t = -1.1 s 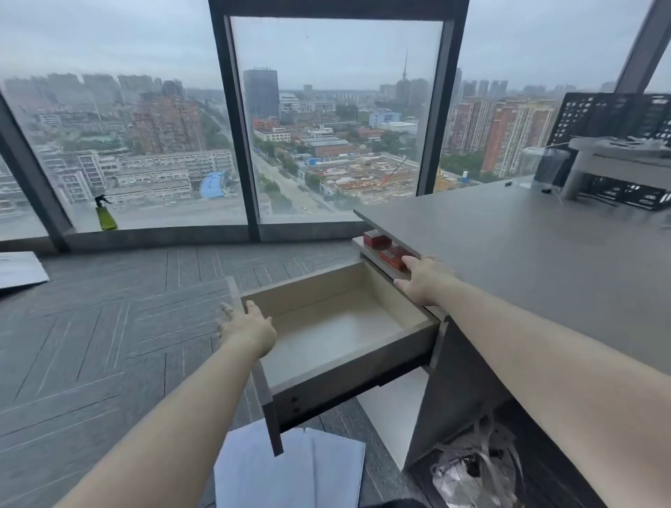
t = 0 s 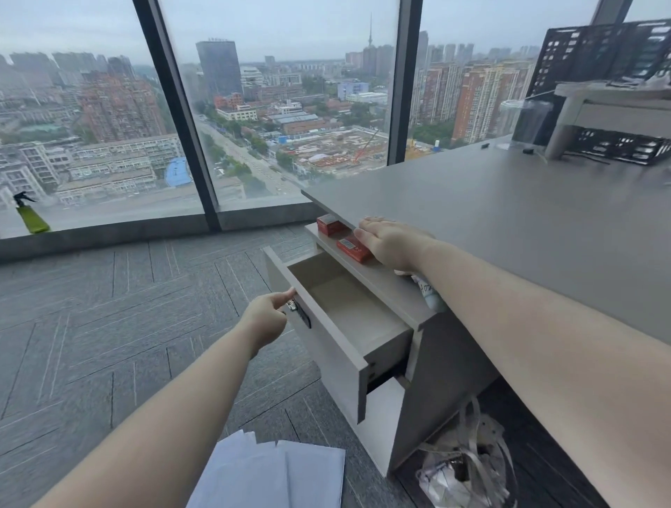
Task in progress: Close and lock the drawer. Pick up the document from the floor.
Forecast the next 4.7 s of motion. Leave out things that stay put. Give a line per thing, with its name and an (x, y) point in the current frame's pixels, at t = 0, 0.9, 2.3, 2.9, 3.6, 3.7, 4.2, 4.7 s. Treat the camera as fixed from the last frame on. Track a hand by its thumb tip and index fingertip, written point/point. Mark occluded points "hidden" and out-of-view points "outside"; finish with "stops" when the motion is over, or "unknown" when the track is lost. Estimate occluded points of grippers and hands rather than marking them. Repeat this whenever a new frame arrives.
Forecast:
grey cabinet drawer: (331, 316) (353, 302) (347, 308) stops
small metal drawer key: (291, 305) (338, 283) (340, 282) hidden hidden hidden hidden hidden
stack of white paper sheets: (270, 477) (270, 477) (270, 477) (270, 477) (270, 477) (270, 477) outside outside
left hand: (272, 317)/(294, 284) (333, 296)/(332, 274) (337, 281)/(331, 292) (300, 319)/(292, 309) (234, 479)/(224, 470) (236, 488)/(224, 477) outside (241, 504)/(210, 500)
right hand: (356, 230)/(360, 218) (351, 225)/(357, 235) (350, 233)/(359, 235) (312, 292)/(303, 268) (289, 462)/(293, 447) (295, 469)/(303, 449) (310, 487)/(342, 467) (295, 486)/(313, 481)

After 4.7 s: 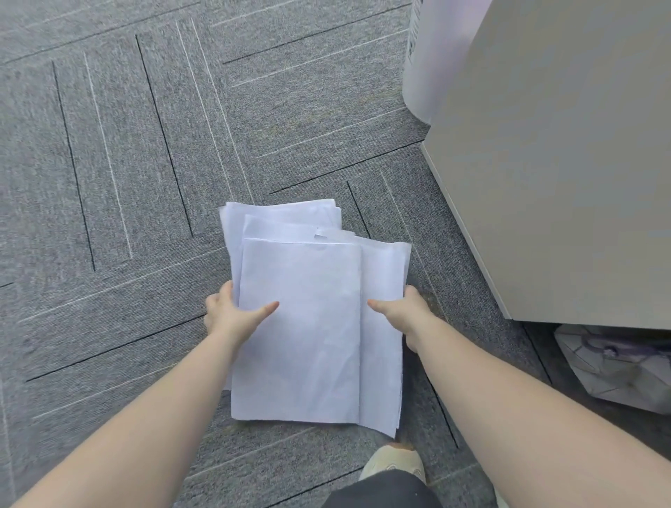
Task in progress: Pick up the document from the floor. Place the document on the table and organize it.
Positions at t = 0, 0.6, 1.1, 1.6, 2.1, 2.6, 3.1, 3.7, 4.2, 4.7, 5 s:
stack of white paper sheets: (309, 319) (341, 289) hidden hidden hidden hidden hidden hidden hidden hidden hidden
left hand: (276, 301)/(232, 282) (307, 290)/(304, 273) outside unknown
right hand: (363, 300)/(386, 292) (371, 292)/(378, 282) (361, 74)/(379, 22) unknown

